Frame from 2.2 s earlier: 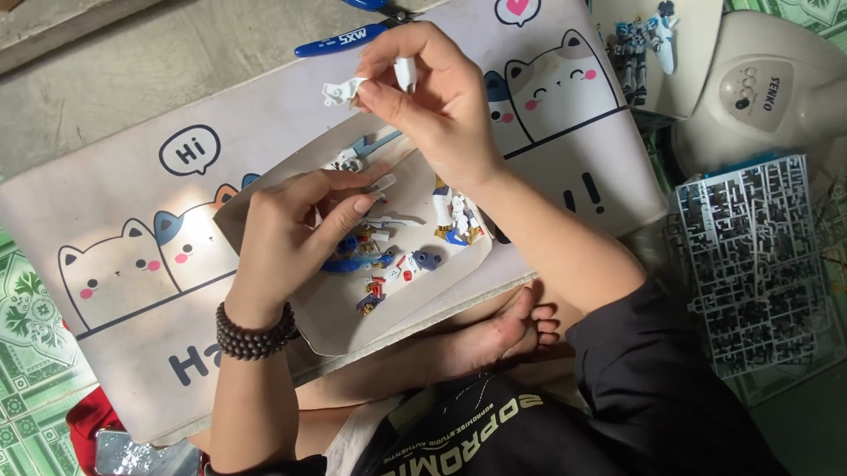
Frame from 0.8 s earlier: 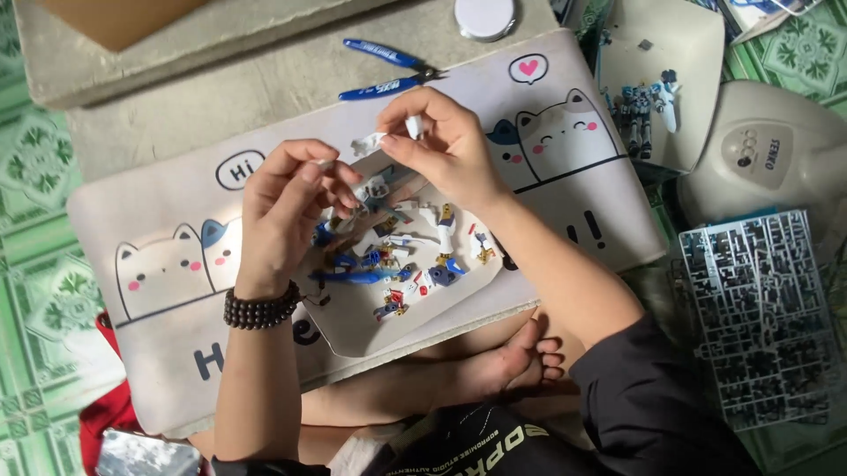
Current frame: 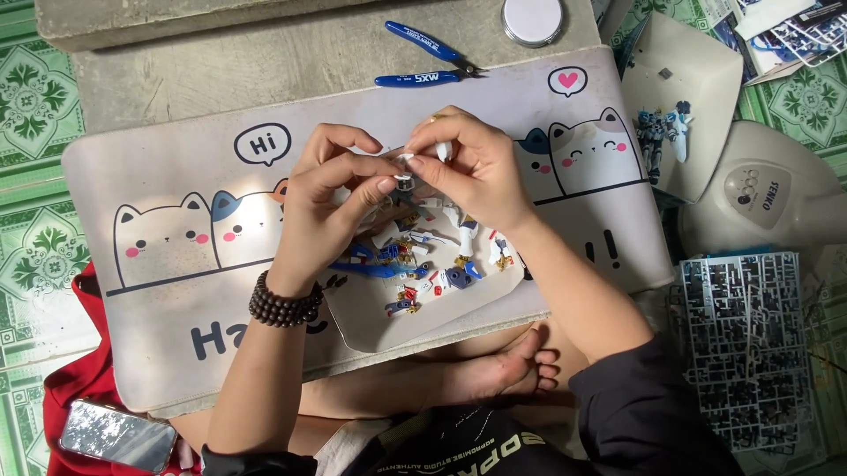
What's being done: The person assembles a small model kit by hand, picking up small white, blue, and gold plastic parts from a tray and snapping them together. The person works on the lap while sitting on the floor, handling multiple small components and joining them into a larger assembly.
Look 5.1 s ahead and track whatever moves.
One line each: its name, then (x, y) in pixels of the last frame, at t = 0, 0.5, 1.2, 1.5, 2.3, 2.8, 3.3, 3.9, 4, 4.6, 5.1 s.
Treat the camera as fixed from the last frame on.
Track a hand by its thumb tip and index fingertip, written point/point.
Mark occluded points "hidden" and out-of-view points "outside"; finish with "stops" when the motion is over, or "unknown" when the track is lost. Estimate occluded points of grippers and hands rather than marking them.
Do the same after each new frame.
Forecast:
white model kit subassembly: (405, 161) (402, 166) (402, 182) (403, 183) (400, 182) stops
white model part with gold tip: (445, 149) (455, 131) (460, 155) (462, 158) (463, 162) (461, 158) (458, 156) (451, 150) (451, 153) (450, 164) (443, 155)
left hand: (394, 174)/(399, 167) (391, 174)/(381, 178) (386, 187)/(378, 183) (398, 185)/(375, 185) (404, 194)/(389, 177) (404, 194)/(386, 180) (403, 194)/(387, 183) (400, 193)/(387, 186) (400, 191)/(387, 189) (407, 195)/(378, 189) (405, 192)/(390, 168)
right hand: (409, 160)/(411, 145) (417, 161)/(423, 161) (418, 179)/(423, 186) (421, 182)/(426, 189) (419, 177)/(420, 189) (418, 174)/(419, 187) (416, 174)/(417, 183) (412, 181)/(409, 176) (414, 181)/(412, 179) (415, 181)/(415, 163) (410, 172)/(413, 157)

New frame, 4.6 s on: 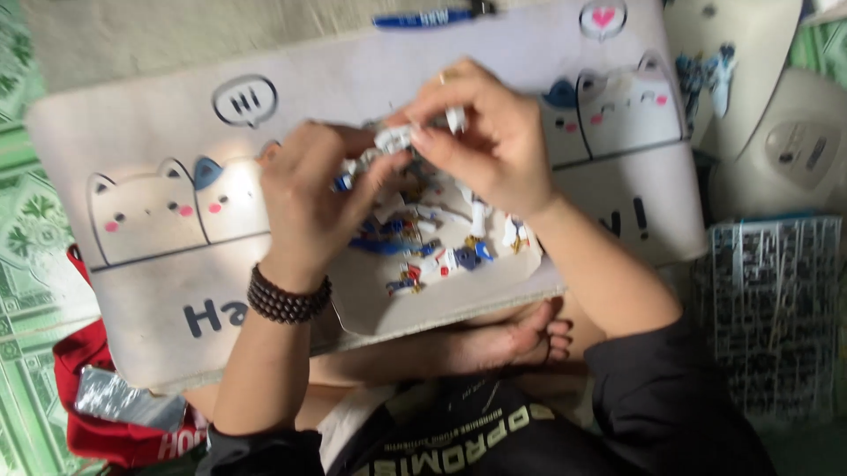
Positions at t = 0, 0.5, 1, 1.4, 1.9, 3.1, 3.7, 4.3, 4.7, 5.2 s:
white model kit subassembly: (396, 138) (391, 135) (401, 131) (392, 140) (402, 113) (416, 82) (414, 84) (407, 90) (407, 92) (414, 100)
white model part with gold tip: (457, 119) (448, 107) (439, 112) (441, 118) (452, 98) (466, 74) (464, 76) (456, 80) (460, 82) (466, 86)
left hand: (404, 156)/(370, 149) (402, 153)/(383, 123) (405, 150)/(381, 135) (411, 157)/(385, 126) (327, 186)/(336, 182) (486, 251)/(517, 220) (430, 318)/(438, 271) (400, 174)/(399, 145) (395, 146)/(394, 143) (409, 152)/(398, 132)
right hand: (414, 140)/(414, 118) (408, 129)/(411, 109) (407, 137)/(404, 116) (401, 141)/(402, 122) (416, 116)/(417, 95) (433, 86)/(431, 67) (426, 88)/(425, 70) (419, 90)/(420, 77) (419, 97)/(425, 83) (433, 107)/(431, 93)

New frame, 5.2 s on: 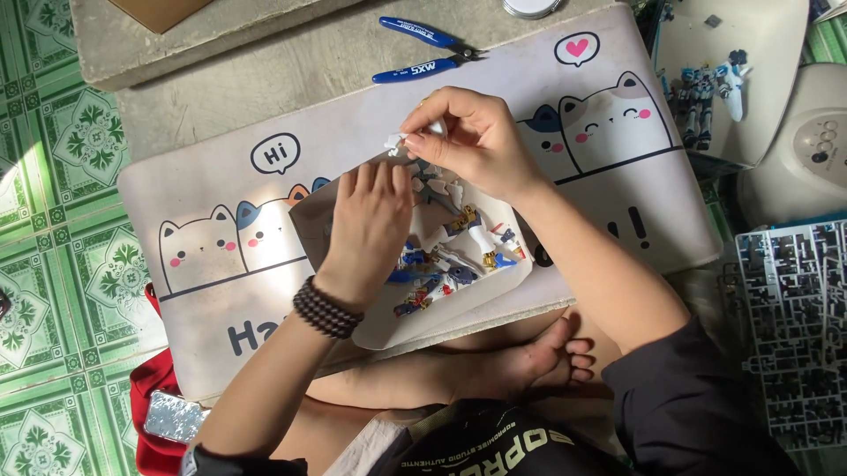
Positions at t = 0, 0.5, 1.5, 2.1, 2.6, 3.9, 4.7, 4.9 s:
white model kit subassembly: (396, 143) (396, 159) (384, 168) (383, 176) (384, 176) (388, 185) (386, 177) (385, 177)
white model part with gold tip: (438, 127) (435, 141) (422, 152) (417, 162) stops
left hand: (408, 186)/(396, 170) (365, 171)/(373, 163) (361, 175)/(370, 170) (362, 171)/(367, 164) (368, 170)/(378, 159) (373, 174)/(383, 175) (384, 185)/(384, 175) (380, 179)/(382, 173)
right hand: (413, 147)/(409, 136) (413, 166)/(411, 153) (398, 165)/(395, 157) (391, 171)/(378, 166) (392, 171)/(382, 165) (393, 176)/(386, 174) (395, 172)/(386, 173) (391, 171)/(379, 168)

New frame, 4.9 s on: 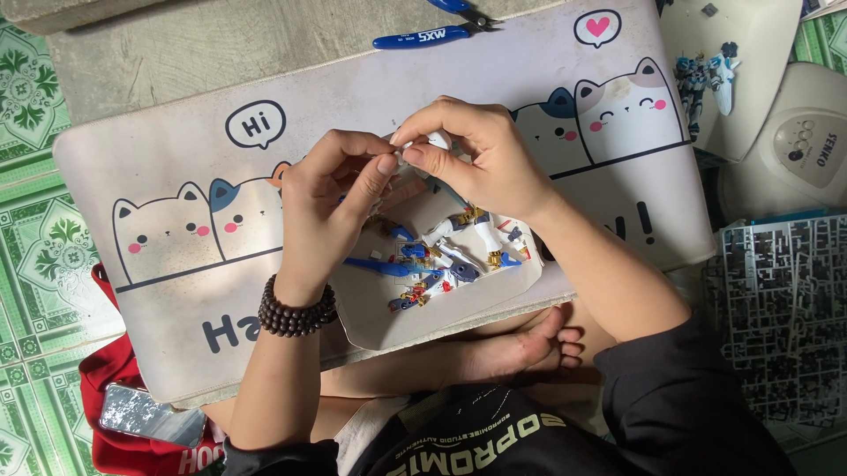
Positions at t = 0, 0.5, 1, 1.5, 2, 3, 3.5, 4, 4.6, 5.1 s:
white model kit subassembly: (398, 155) (393, 156) (381, 152) (382, 155) (381, 151) (391, 163) (388, 155) (382, 152) (383, 150) (376, 153)
white model part with gold tip: (439, 139) (432, 137) hidden hidden hidden (397, 136) (395, 131) (391, 133) stops
left hand: (392, 157)/(394, 150) (378, 152)/(388, 147) (369, 143)/(371, 138) (370, 153)/(376, 148) (369, 152)/(375, 146) (402, 177)/(391, 151) (397, 167)/(374, 132) (394, 164)/(369, 132) (385, 165)/(367, 132) (381, 163)/(361, 134)
right hand: (406, 149)/(393, 144) (404, 155)/(389, 125) (403, 149)/(382, 142) (400, 157)/(396, 178) (410, 169)/(398, 187) (398, 148)/(396, 151) (397, 144)/(392, 148) (391, 148)/(389, 151) (393, 151)/(390, 158) (393, 151)/(383, 159)

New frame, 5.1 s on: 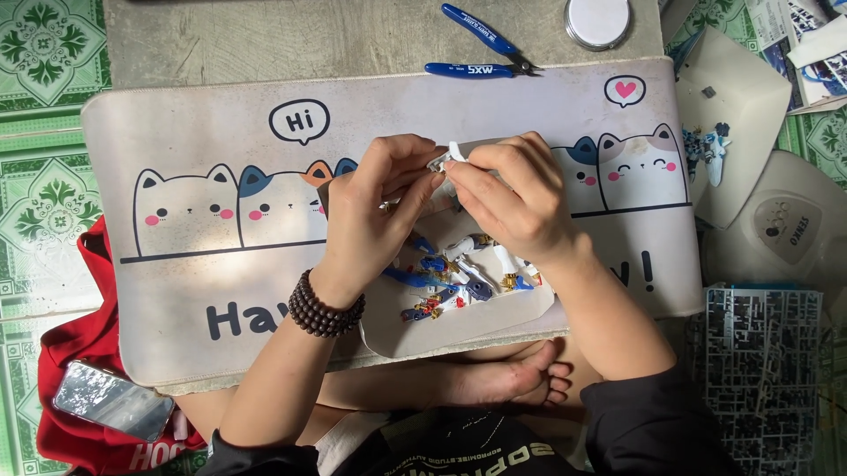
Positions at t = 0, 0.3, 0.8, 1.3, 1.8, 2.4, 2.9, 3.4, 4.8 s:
right hand: (455, 164)/(444, 170) (453, 163)/(444, 167) (450, 160)/(445, 173) (448, 160)/(444, 176) (455, 159)/(447, 162) (479, 157)/(475, 149) (467, 165)/(461, 164) (464, 162)/(460, 163) (463, 176)/(462, 179)

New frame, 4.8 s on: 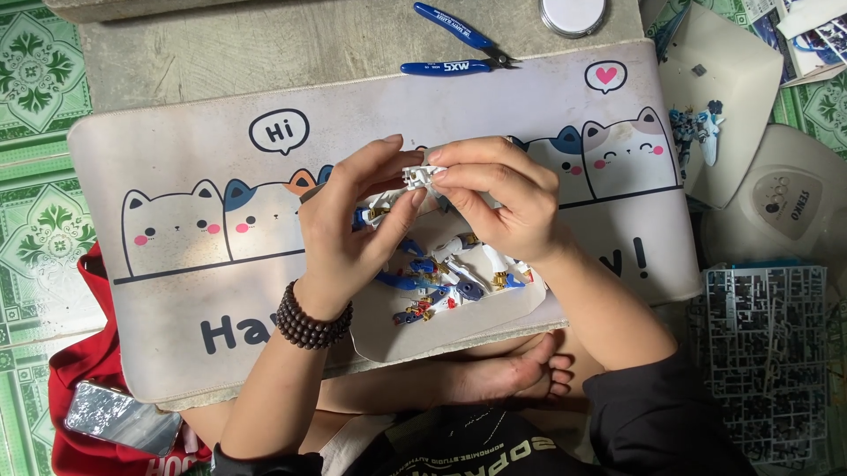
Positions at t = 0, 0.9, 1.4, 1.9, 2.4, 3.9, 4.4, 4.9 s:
white model kit subassembly: (421, 177) (424, 181) (435, 174) (444, 167) hidden (425, 177) stops
left hand: (419, 188)/(399, 143) (419, 187)/(427, 163) (423, 189)/(438, 167) (425, 186)/(442, 164) (425, 189)/(446, 159) (430, 203)/(424, 155) stops

